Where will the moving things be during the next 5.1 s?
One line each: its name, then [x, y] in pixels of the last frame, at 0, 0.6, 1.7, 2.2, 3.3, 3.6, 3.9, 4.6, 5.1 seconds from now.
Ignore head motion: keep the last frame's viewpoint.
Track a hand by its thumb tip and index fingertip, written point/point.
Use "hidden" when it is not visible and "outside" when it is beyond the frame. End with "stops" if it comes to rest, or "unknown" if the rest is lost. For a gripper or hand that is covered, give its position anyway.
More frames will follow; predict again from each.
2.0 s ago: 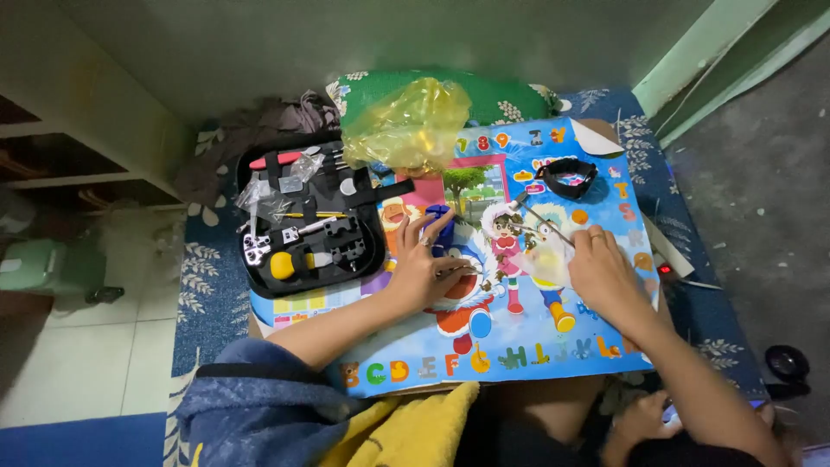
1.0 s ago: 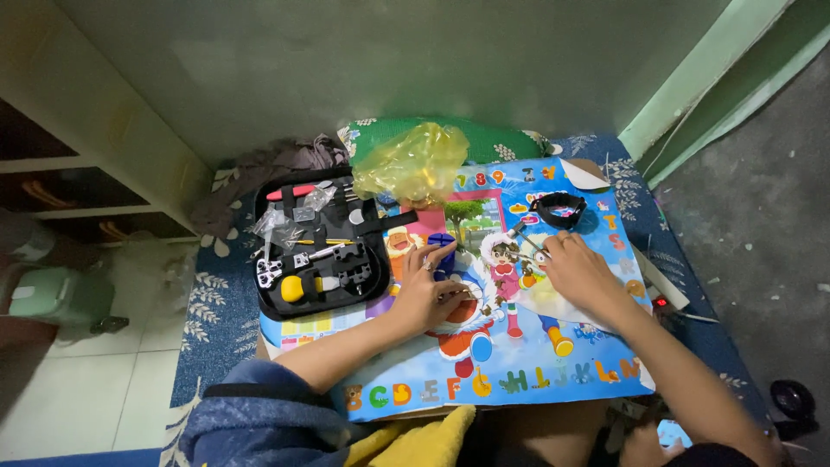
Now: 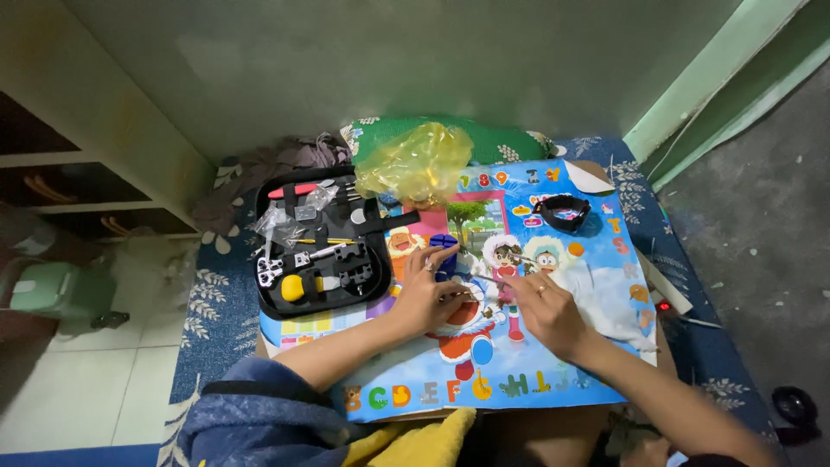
small metal watch hammer: [511, 285] [513, 299] [516, 298] [517, 298] [556, 258] stops
left hand: [468, 294]/[467, 290] [466, 294]/[465, 289] [466, 294]/[467, 290] [465, 295]/[467, 289] [464, 280]/[455, 279] [457, 275]/[448, 277] [449, 267]/[446, 280] [449, 267]/[446, 279] [457, 276]/[452, 286]
right hand: [515, 288]/[500, 280] [507, 298]/[502, 294] [508, 296]/[507, 293] [509, 296]/[507, 293] [544, 256]/[537, 255] [519, 272]/[508, 271] [493, 284]/[482, 284] [507, 261]/[503, 258] [499, 289]/[499, 283]

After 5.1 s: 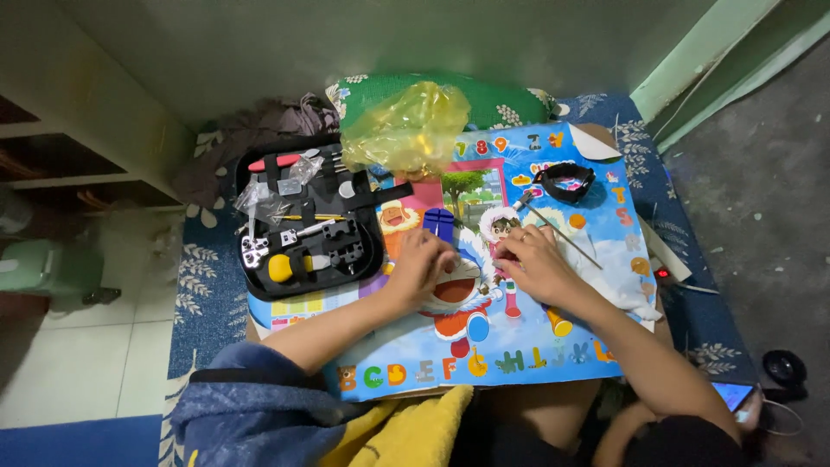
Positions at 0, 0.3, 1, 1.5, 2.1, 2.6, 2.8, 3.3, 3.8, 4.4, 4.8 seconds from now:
left hand: [453, 252]/[449, 262] [463, 268]/[462, 266] [467, 274]/[463, 270] [468, 280]/[464, 276] [471, 278]/[464, 272] [466, 272]/[464, 267] [467, 277]/[466, 268] [465, 272]/[460, 270] [465, 270]/[462, 267] [466, 273]/[463, 268] [471, 283]/[470, 276]
right hand: [497, 264]/[497, 258] [495, 270]/[496, 261] [490, 265]/[492, 261] [483, 267]/[479, 268] [474, 277]/[470, 278] [477, 273]/[473, 277] [475, 275]/[470, 279] [468, 277]/[465, 277] [469, 277]/[474, 280] [484, 292]/[479, 293] [484, 288]/[477, 293]

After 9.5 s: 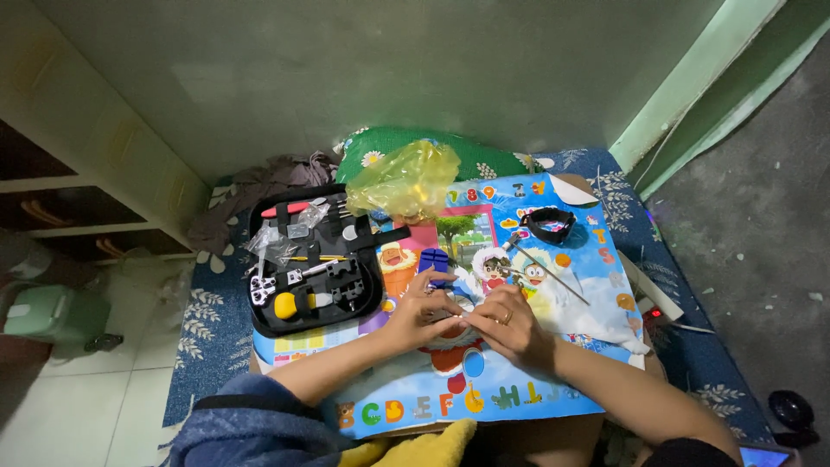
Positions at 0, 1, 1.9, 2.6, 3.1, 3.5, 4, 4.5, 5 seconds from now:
thin metal watch band: [455, 317] [454, 320] [440, 297] [441, 307] stops
left hand: [462, 320]/[460, 314] [463, 326]/[462, 322] [448, 291]/[446, 289] [452, 300]/[449, 300] stops
right hand: [466, 322]/[463, 321] [467, 328]/[466, 327] [494, 278]/[486, 276] [484, 286]/[483, 281] [490, 287]/[495, 288] [502, 278]/[499, 273] [489, 291]/[494, 292] [477, 288]/[467, 286] [472, 287]/[464, 285]

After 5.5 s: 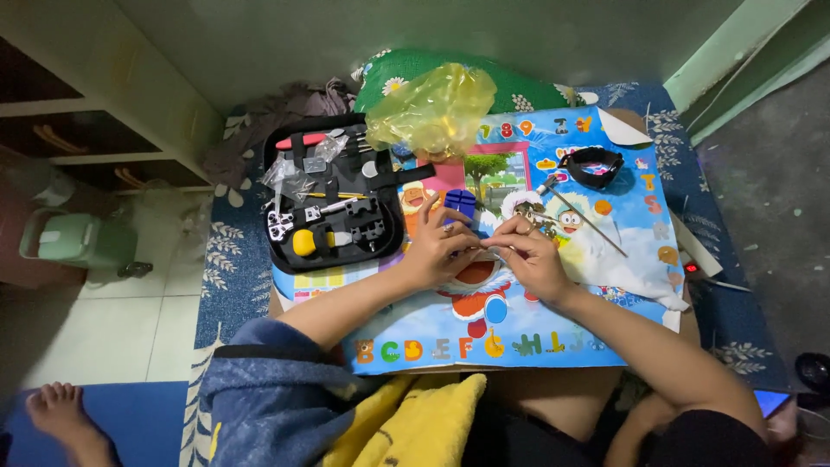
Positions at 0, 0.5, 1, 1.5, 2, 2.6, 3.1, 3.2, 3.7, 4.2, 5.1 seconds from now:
left hand: [483, 247]/[479, 245] [482, 247]/[478, 246] [484, 249]/[480, 248] [480, 247]/[475, 244] [491, 262]/[485, 260] [488, 265]/[483, 264] [488, 267]/[482, 265] [488, 268]/[482, 266] [486, 268]/[481, 264] [485, 268]/[479, 262] [479, 259]/[473, 257]
right hand: [493, 242]/[483, 243] [492, 244]/[481, 243] [490, 246]/[487, 244] [491, 254]/[482, 247] [484, 261]/[487, 257] [484, 267]/[487, 258] [486, 266]/[485, 260] [485, 270]/[486, 262] [484, 272]/[487, 266] stops

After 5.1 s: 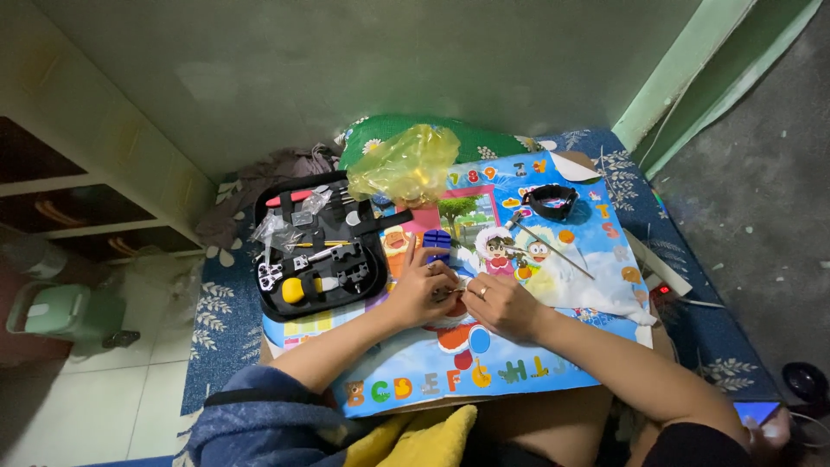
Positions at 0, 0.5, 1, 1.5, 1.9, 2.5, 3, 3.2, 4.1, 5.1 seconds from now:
small metal watch hammer: [552, 249] [552, 249] [552, 249] [551, 246] [550, 245] [525, 260] [505, 273] [506, 273] [545, 256] [546, 249]
thin metal watch band: [451, 292] [451, 290] [449, 290] [448, 289] [447, 288] [445, 287] [444, 287] [443, 287] [454, 275] [456, 281]
right hand: [463, 300]/[468, 302] [477, 284]/[476, 286] [518, 250]/[521, 248] [523, 248]/[524, 245] [536, 240]/[539, 238] [516, 261]/[509, 258] [503, 278]/[488, 275] [502, 279]/[489, 277] [530, 244]/[520, 241] [499, 257]/[498, 254]

